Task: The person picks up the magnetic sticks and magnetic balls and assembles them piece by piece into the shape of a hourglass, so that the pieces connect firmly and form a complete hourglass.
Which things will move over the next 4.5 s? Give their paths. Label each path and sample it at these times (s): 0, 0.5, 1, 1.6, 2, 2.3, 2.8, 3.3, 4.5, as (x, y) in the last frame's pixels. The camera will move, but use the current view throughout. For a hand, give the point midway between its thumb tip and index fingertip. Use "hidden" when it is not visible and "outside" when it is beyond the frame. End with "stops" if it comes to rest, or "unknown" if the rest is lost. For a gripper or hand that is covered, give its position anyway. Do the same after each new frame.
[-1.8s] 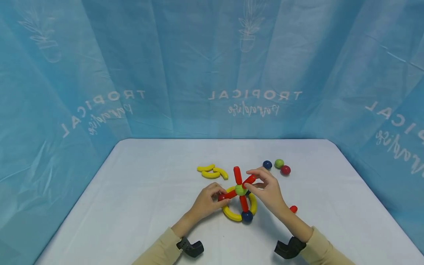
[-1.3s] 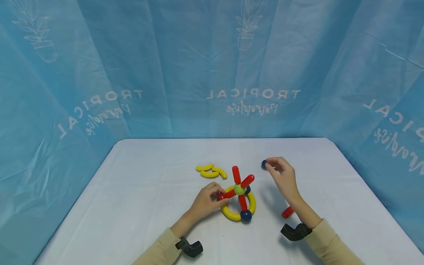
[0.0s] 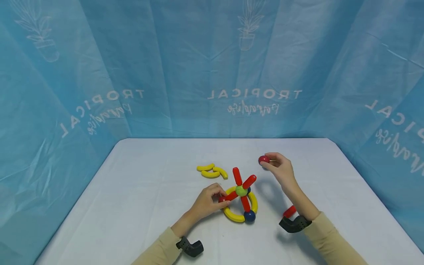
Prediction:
red magnetic ball: (264, 160) (234, 162) (235, 164) (233, 167) (234, 167) (231, 169) (229, 171) (227, 172) (226, 173)
dark blue magnetic ball: (267, 164) (267, 164) (267, 164) (267, 164) (267, 164) (267, 164) (264, 170) (259, 166) (252, 166)
left hand: (224, 199) (224, 199) (225, 199) (227, 172) (229, 168) (226, 169) (224, 170) stops
right hand: (258, 157) (228, 159) (229, 162) (234, 160) (253, 155) (258, 160) (256, 168) (249, 165) (243, 166)

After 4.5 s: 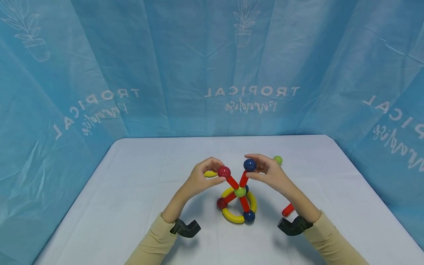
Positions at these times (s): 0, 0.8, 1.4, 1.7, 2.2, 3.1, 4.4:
curved yellow magnetic stick: hidden hidden (236, 160) (235, 151) (232, 161) (227, 164) (227, 164)
red magnetic stick: (288, 210) (288, 210) (288, 210) (288, 210) (288, 210) (288, 210) (259, 191)
right hand: (241, 165) (218, 175) (234, 161) (233, 152) (233, 159) (249, 156) (253, 188)

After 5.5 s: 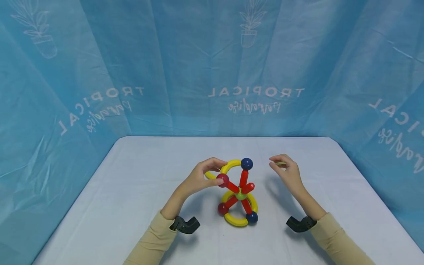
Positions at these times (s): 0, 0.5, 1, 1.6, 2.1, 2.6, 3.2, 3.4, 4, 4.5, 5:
green magnetic ball: (280, 163) (281, 163) (271, 168) (254, 183) stops
curved yellow magnetic stick: (211, 176) (211, 176) (211, 176) (211, 176) (211, 176) (211, 176) (215, 173) (228, 175) (267, 180) stops
right hand: (264, 162) (272, 161) (263, 165) (246, 182) (243, 163) (211, 172) (223, 179) (230, 177) (259, 182) (261, 172) (253, 161)

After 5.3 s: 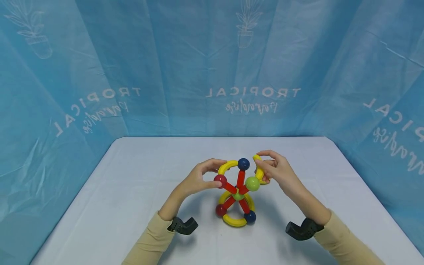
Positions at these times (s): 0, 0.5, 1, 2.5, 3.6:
red magnetic ball: (220, 181) (220, 183) (222, 187) (222, 188) (225, 188)
dark blue magnetic ball: (243, 164) (242, 164) (233, 161) stops
green magnetic ball: (252, 184) (261, 190) (260, 180) stops
curved yellow magnetic stick: (260, 169) (258, 172) (250, 163) stops
curved yellow magnetic stick: (264, 182) (264, 182) (264, 182) (249, 185) (245, 193)
right hand: (250, 159) (248, 164) (243, 156) (249, 184) (244, 178)

